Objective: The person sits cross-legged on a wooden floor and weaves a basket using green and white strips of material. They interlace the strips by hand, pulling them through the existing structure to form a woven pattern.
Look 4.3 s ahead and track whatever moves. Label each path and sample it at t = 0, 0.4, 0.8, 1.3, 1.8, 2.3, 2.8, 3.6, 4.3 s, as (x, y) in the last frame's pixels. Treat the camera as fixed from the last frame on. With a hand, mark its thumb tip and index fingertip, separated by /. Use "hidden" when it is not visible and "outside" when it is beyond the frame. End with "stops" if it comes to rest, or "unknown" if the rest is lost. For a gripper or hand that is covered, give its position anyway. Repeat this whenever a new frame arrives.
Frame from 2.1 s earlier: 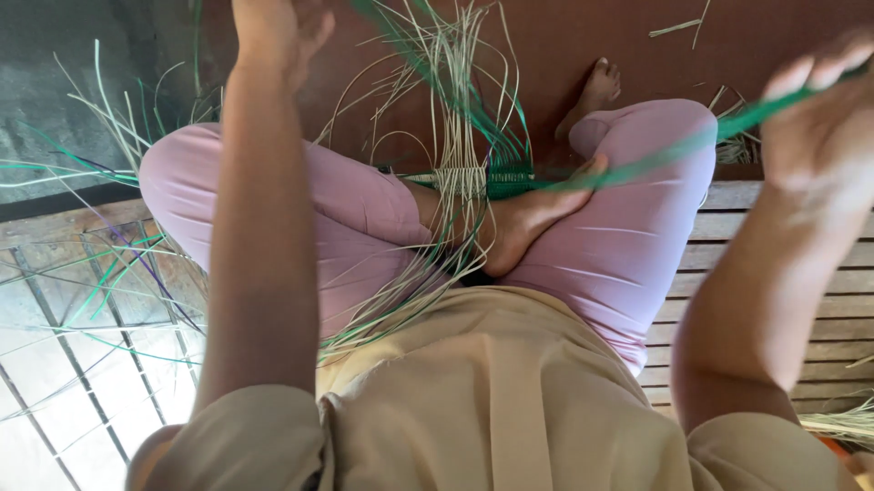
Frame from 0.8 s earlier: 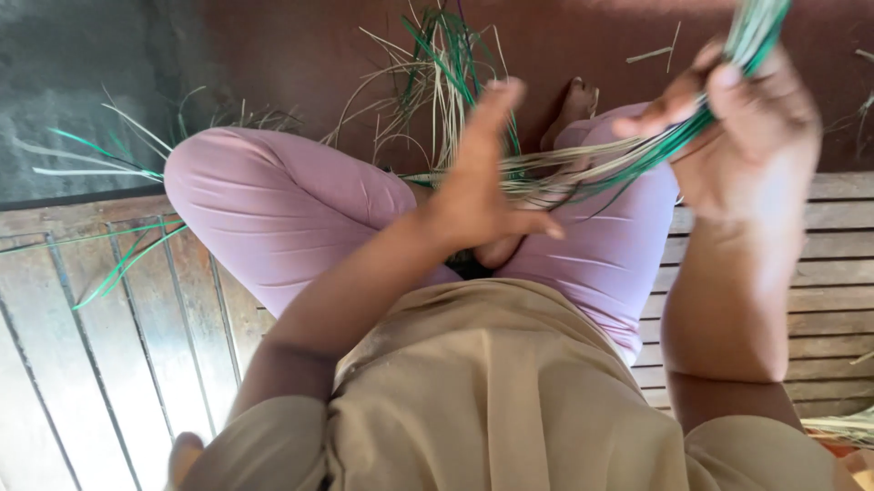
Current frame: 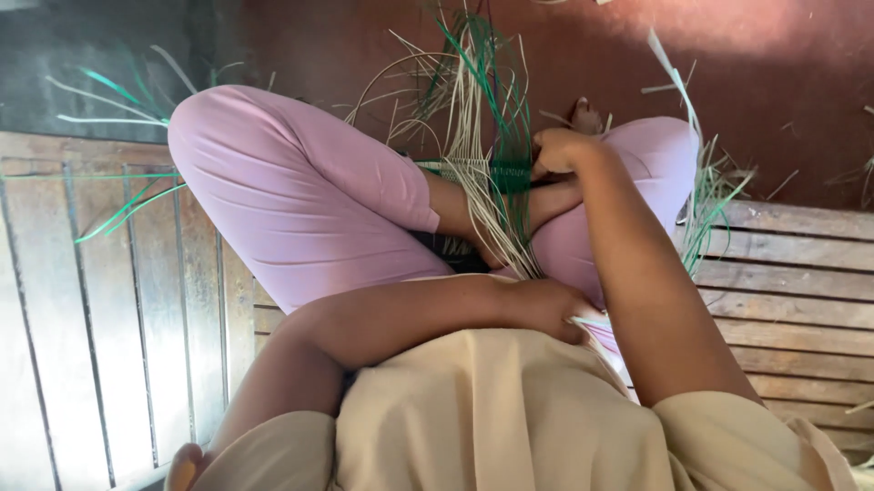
green and white partly woven basket with long loose strips: (489, 173) (526, 91) (705, 22) (635, 126) (588, 175) (575, 176) (566, 177) (572, 155) (565, 160)
left hand: (586, 339)/(598, 322) (636, 427)/(674, 421) outside (523, 166)/(520, 127) (537, 208)/(519, 160) (518, 178)/(509, 168) (515, 173)/(502, 167) (527, 168)/(525, 150) (490, 171)/(487, 159)
right hand: (531, 175)/(533, 153) (567, 105)/(571, 61) (719, 84)/(769, 36) (673, 199)/(698, 154) (636, 225)/(655, 193) (625, 225)/(653, 190) (623, 221)/(649, 190) (638, 191)/(659, 158) (606, 206)/(631, 159)

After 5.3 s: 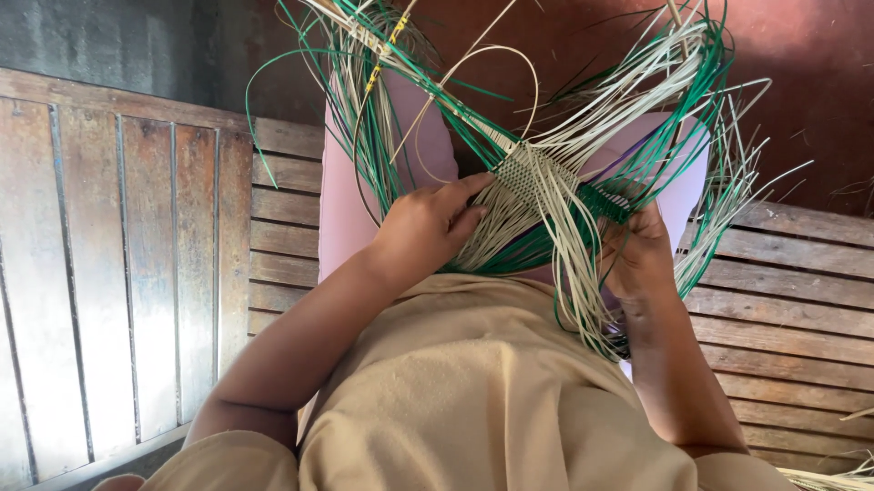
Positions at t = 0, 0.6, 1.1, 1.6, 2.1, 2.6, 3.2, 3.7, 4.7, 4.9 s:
green and white partly woven basket with long loose strips: (557, 185) (568, 178) (560, 189) (565, 183) (570, 176) (592, 137) (577, 143) (574, 140) (554, 135) (555, 135)
left hand: (478, 203)/(487, 171) (480, 196)/(492, 172) (477, 216)/(491, 180) (525, 135)/(521, 133) (524, 117)/(518, 122) (520, 164)/(491, 113) (530, 117)/(505, 110) (524, 111)/(489, 121) (509, 156)/(509, 151) (514, 162)/(513, 148)
right hand: (603, 221)/(625, 183) (615, 217)/(635, 183) (599, 224)/(620, 187) (607, 218)/(631, 183) (610, 211)/(629, 171) (615, 194)/(662, 164) (594, 194)/(640, 146) (600, 194)/(640, 149) (586, 175)/(620, 141) (588, 176)/(624, 141)

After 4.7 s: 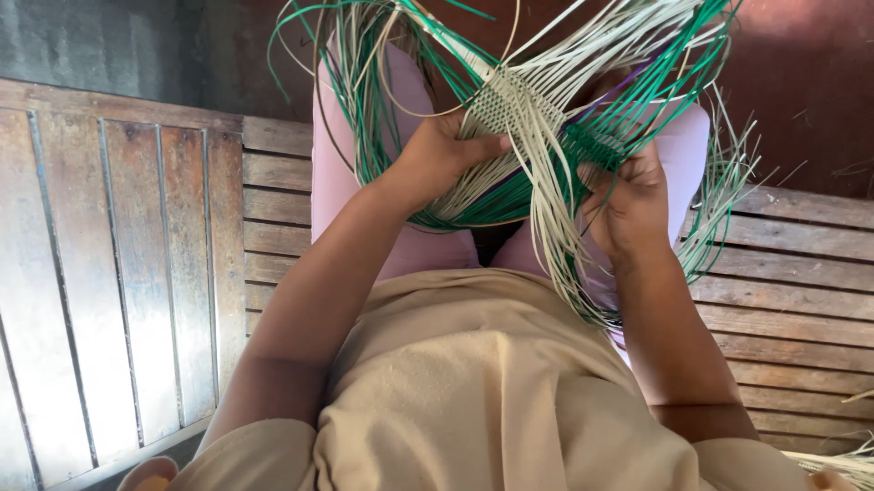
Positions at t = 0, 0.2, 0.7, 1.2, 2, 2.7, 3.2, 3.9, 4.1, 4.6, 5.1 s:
green and white partly woven basket with long loose strips: (544, 123) (544, 123) (546, 124) (553, 119) (567, 118) (562, 117) (572, 117) (610, 7) outside outside outside
left hand: (498, 146)/(498, 141) (503, 152)/(502, 137) (500, 154)/(503, 144) (491, 132)/(495, 133) (493, 120)/(489, 115) (485, 113)/(484, 107) (485, 153)/(478, 129) outside outside outside outside
right hand: (578, 164)/(611, 127) (580, 164)/(615, 127) (585, 161)/(612, 124) (593, 162)/(620, 124) (601, 160)/(633, 119) (596, 163)/(628, 124) (610, 151)/(636, 120) outside outside (631, 85)/(661, 33) (748, 267)/(736, 220)

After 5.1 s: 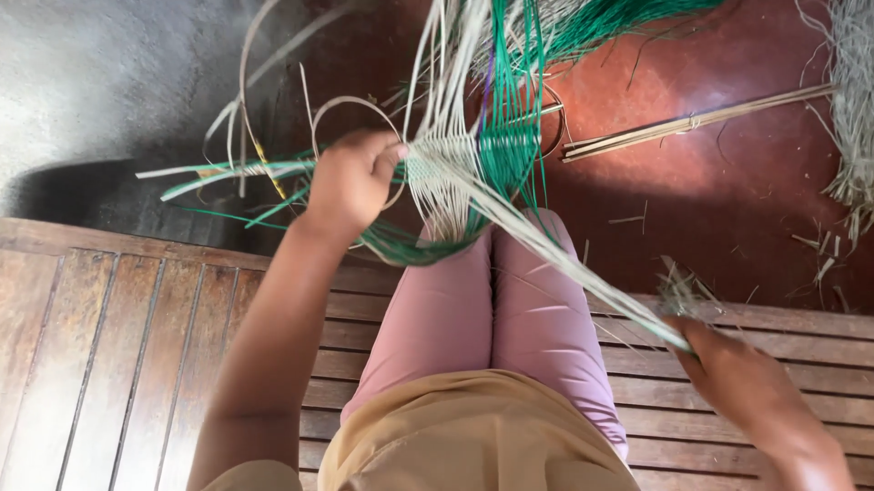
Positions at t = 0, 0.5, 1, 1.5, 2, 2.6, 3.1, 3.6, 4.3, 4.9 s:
green and white partly woven basket with long loose strips: (474, 154) (493, 172) (502, 210) (516, 225) (518, 218) (508, 214) (499, 205) (489, 208) (459, 230) (457, 239)
left hand: (400, 150)/(398, 146) (424, 166)/(424, 167) (438, 194)/(436, 186) (431, 200)/(434, 193) (444, 206)/(454, 185) (418, 202)/(437, 193) (414, 193)/(427, 186) (406, 190)/(418, 181) (412, 193)/(415, 188) (407, 195)/(411, 194)
right hand: (682, 353)/(663, 317) (616, 364)/(620, 275) (567, 198)/(553, 173) (575, 231)/(566, 196) (573, 228)/(567, 199) (560, 226)/(557, 195) (558, 265)/(588, 196) (536, 265)/(552, 223) (504, 284)/(509, 262) (499, 293)/(520, 250)

